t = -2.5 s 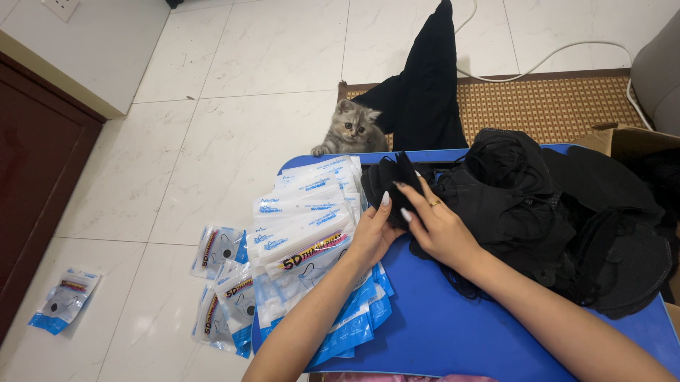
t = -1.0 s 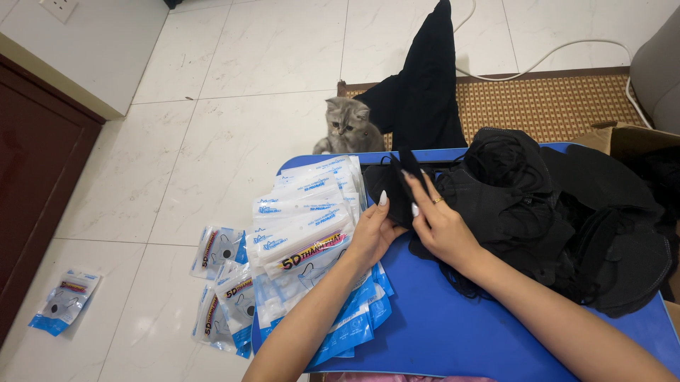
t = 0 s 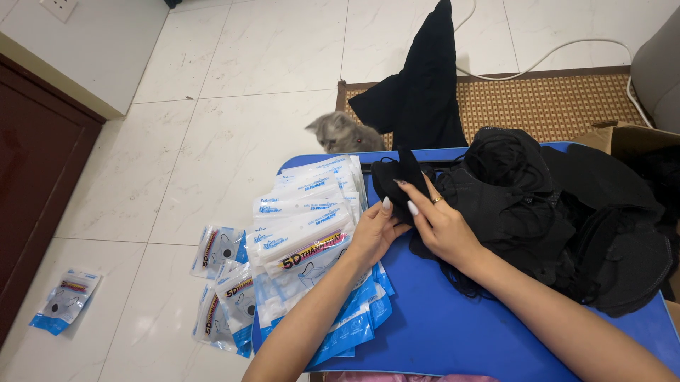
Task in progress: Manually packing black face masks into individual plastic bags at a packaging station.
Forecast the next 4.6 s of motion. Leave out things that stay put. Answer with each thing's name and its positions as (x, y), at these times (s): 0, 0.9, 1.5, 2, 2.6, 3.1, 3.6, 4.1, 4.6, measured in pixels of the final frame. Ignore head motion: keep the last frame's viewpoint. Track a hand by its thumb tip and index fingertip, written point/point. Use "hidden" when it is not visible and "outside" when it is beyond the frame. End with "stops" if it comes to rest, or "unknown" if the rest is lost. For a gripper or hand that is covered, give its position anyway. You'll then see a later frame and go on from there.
stack of black face masks: (398, 185) (389, 186) (415, 202) (404, 201) (379, 196) (396, 186) (394, 193) (432, 173) (460, 164)
blue and white plastic mask bag: (309, 270) (309, 270) (309, 270) (309, 270) (309, 270) (309, 270) (309, 270) (330, 270) (325, 210)
left hand: (390, 200)/(406, 195) (385, 197)/(391, 186) (413, 223)/(414, 190) (406, 218)/(404, 194) (377, 190)/(386, 186) (405, 196)/(362, 161) (378, 202)/(372, 176) (307, 252)/(291, 226) (332, 266)/(337, 236)
right hand: (413, 209)/(398, 183) (428, 202)/(425, 168) (401, 209)/(417, 159) (385, 204)/(389, 175) (393, 211)/(395, 171) (407, 195)/(401, 177) (402, 205)/(401, 180) (437, 185)/(437, 167) (468, 181)/(459, 155)

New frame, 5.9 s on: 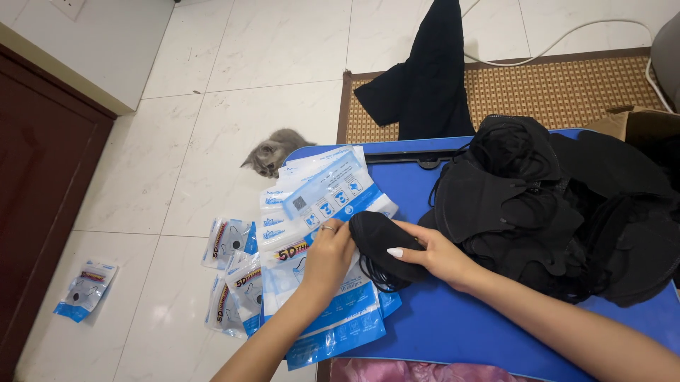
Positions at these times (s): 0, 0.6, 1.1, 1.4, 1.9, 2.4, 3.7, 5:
stack of black face masks: (386, 247) (393, 246) (414, 223) hidden hidden hidden hidden hidden
blue and white plastic mask bag: (336, 204) (340, 200) (359, 184) (374, 194) (398, 196) (393, 141) (356, 136) (356, 136)
stack of black face masks: hidden hidden hidden hidden hidden hidden (466, 200) (394, 197)
left hand: (351, 235)/(354, 229) (355, 222)/(356, 216) (391, 219)/(391, 212) (417, 224)/(416, 222) (406, 216)/(426, 201) (393, 197)/(412, 166) (291, 227)/(283, 203) (380, 188)/(385, 189)
right hand: (393, 255)/(386, 225) (398, 251)/(392, 224) (397, 223)/(394, 201) (407, 212)/(401, 188) (440, 197)/(423, 199) (415, 196)/(421, 147) (468, 229)/(477, 177) (509, 166)/(520, 145)

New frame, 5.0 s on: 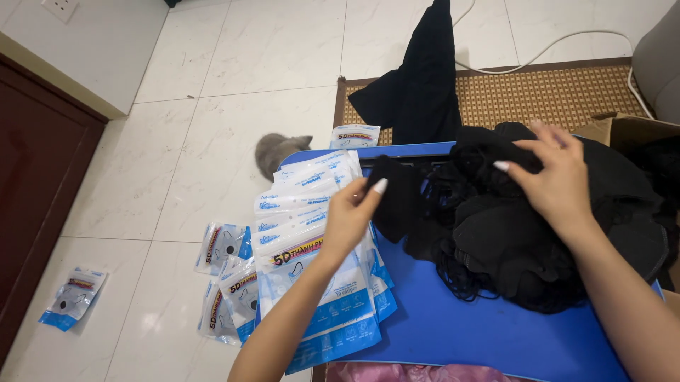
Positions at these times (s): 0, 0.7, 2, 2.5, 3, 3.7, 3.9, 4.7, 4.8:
stack of black face masks: (395, 197) (366, 191) (379, 184) (382, 187) (384, 189) (397, 193) (396, 179) (403, 191) (404, 191)
left hand: (381, 188)/(386, 190) (345, 179)/(356, 171) (370, 185)/(369, 174) (373, 187)/(371, 177) (373, 188)/(375, 179) (368, 188)/(387, 179) (388, 200)/(383, 182) (413, 221)/(404, 187) (409, 216)/(403, 184)
right hand: (508, 169)/(519, 148) (527, 146)/(528, 137) (497, 179)/(532, 150) (505, 167)/(518, 151) (517, 152)/(527, 128) (458, 183)/(443, 181) (410, 226)/(401, 213) (388, 216)/(401, 168) (384, 221)/(399, 166)

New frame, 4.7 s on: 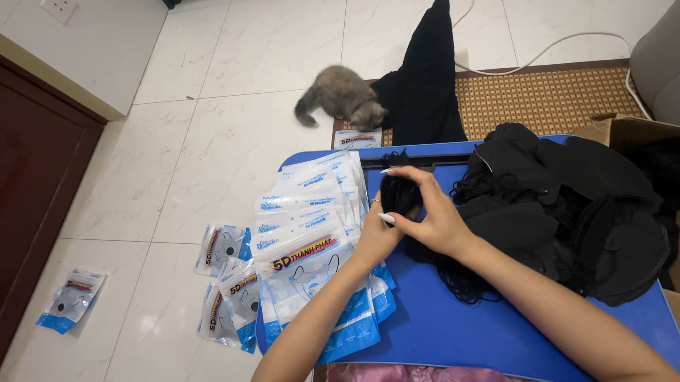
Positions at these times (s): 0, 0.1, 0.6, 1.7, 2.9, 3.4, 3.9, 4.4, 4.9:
stack of black face masks: (401, 191) (402, 191) (385, 179) (395, 185) stops
left hand: (411, 221)/(401, 187) (407, 216)/(401, 184) (392, 195)/(386, 180) (375, 196)/(394, 188) stops
right hand: (386, 217)/(399, 168) (382, 221)/(396, 166) (398, 214)/(392, 186) (401, 216)/(400, 184) (415, 209)/(405, 186) (401, 216)/(405, 180) (427, 205)/(413, 180) (402, 219)/(402, 184) (422, 205)/(407, 185)

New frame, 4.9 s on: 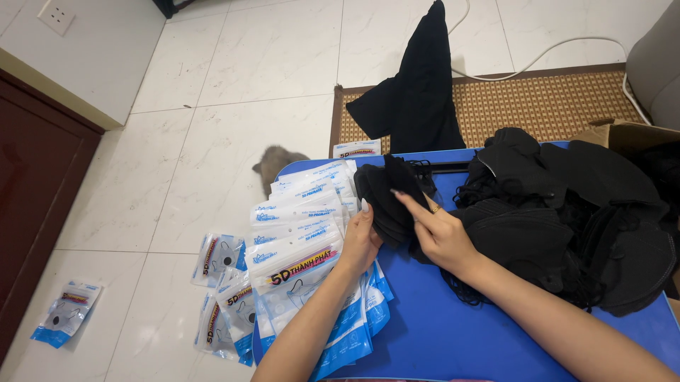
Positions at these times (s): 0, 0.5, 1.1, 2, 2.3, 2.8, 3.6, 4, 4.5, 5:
left hand: (368, 204)/(391, 199) (380, 212)/(388, 206) (375, 206)/(388, 202) (370, 206)/(391, 207) (372, 205)/(393, 205) (379, 209)/(391, 207) (374, 207)/(392, 205) stops
right hand: (415, 215)/(400, 195) (421, 207)/(399, 192) (429, 209)/(416, 183) (394, 226)/(396, 192) (410, 218)/(398, 193) (394, 226)/(393, 193) (406, 219)/(393, 198) (399, 228)/(393, 197) (414, 215)/(403, 187) (401, 224)/(400, 191)

